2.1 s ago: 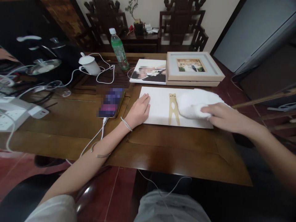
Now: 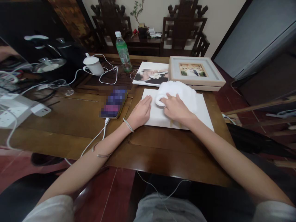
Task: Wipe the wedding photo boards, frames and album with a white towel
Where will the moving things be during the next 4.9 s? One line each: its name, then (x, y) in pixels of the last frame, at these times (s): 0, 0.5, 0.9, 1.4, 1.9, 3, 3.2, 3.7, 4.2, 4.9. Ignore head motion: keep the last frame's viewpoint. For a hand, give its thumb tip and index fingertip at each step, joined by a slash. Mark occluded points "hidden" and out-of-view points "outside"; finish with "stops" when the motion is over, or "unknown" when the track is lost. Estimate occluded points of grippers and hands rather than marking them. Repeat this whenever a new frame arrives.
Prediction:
white towel: (177, 96) (163, 120) (171, 94) (194, 93) (201, 120) (201, 124) (199, 104) (204, 107) (196, 115) (184, 127)
left hand: (151, 105)/(155, 98) (145, 93)/(148, 91) (152, 106)/(155, 100) stops
right hand: (167, 105)/(159, 103) (164, 136)/(158, 142) (166, 97)/(163, 99) (188, 88)/(186, 89) (213, 132)/(215, 134) (218, 136)/(219, 139) (207, 109)/(208, 112) (206, 121)/(211, 122) unknown

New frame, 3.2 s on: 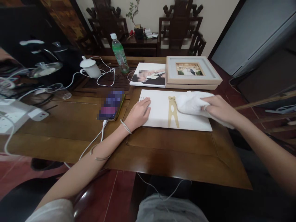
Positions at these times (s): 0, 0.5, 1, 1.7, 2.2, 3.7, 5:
white towel: (196, 104) (201, 106) (193, 114) (182, 127) (174, 94) (174, 125) (164, 91)
right hand: (204, 108)/(205, 111) (204, 120)/(208, 121) unknown

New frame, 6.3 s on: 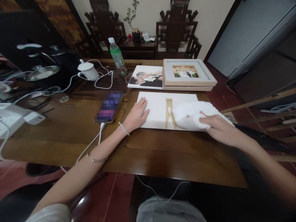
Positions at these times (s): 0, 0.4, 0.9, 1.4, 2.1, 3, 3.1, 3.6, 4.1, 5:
white towel: (195, 116) (187, 93) (200, 130) (193, 96) hidden (177, 121) (173, 111) (175, 110) (171, 113) (167, 118)
right hand: (207, 129)/(206, 131) (193, 99)/(193, 99) (216, 148)/(205, 146) (198, 107)/(199, 107) unknown

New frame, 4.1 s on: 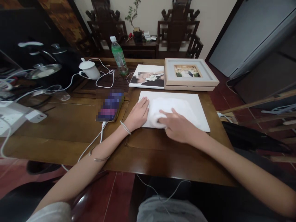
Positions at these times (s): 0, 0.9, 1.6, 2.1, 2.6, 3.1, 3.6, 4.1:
white towel: (173, 113) (168, 117) (159, 120) (165, 95) (175, 95) (207, 129) (185, 100) (211, 116)
left hand: (148, 109)/(150, 101) (147, 109)/(151, 101) (137, 96)/(144, 93) (147, 109)/(150, 101) (148, 109)/(149, 102) (147, 109)/(149, 102) (147, 109)/(149, 102) (146, 109)/(144, 100)
right hand: (168, 126)/(157, 125) (177, 127)/(169, 132) (162, 136)/(152, 142) (163, 101)/(158, 103) (174, 90)/(171, 95) (219, 147)/(201, 145) (181, 111)/(173, 111) (213, 135)/(205, 135)

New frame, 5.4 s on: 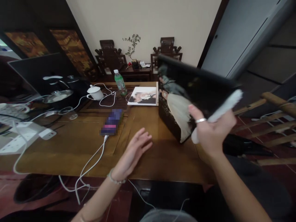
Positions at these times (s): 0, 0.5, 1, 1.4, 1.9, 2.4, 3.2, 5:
white towel: (220, 113) (205, 149) (203, 99) (186, 121) (190, 125) stops
dark wedding photo board with white back and gold stand: (190, 96) (169, 140) (149, 138) (136, 137) (133, 132) (133, 129) (133, 121) (141, 105)
white wedding portrait board: (143, 96) (143, 96) (143, 96) (143, 96) (143, 96) (142, 95) (140, 91) (139, 91)
left hand: (146, 135)/(145, 127) (149, 157)/(148, 149) unknown
right hand: (189, 107)/(194, 105) (206, 117)/(192, 122) (202, 109)/(203, 109) (183, 133)/(186, 134) (153, 102)/(151, 100) (145, 104)/(145, 99) (150, 96)/(145, 94) (150, 102)/(148, 101)

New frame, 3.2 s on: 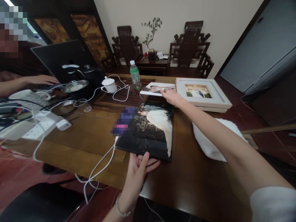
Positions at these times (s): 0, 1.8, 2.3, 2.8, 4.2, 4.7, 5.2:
white towel: (218, 139) (218, 139) (218, 139) (218, 139) (218, 139) (218, 139) (229, 141)
dark wedding photo board with white back and gold stand: (149, 128) (157, 105) stops
white wedding portrait board: (158, 89) (161, 93) (171, 98) stops
wooden frame with golden-toned wedding photo: (199, 91) (199, 91) (199, 91) (199, 92) (215, 111) (158, 127) (163, 138)
left hand: (150, 151)/(143, 145) (157, 101)/(161, 104) (156, 99)/(161, 106) (160, 99)/(159, 111) unknown
right hand: (168, 95)/(162, 92) (168, 103)/(164, 100) unknown

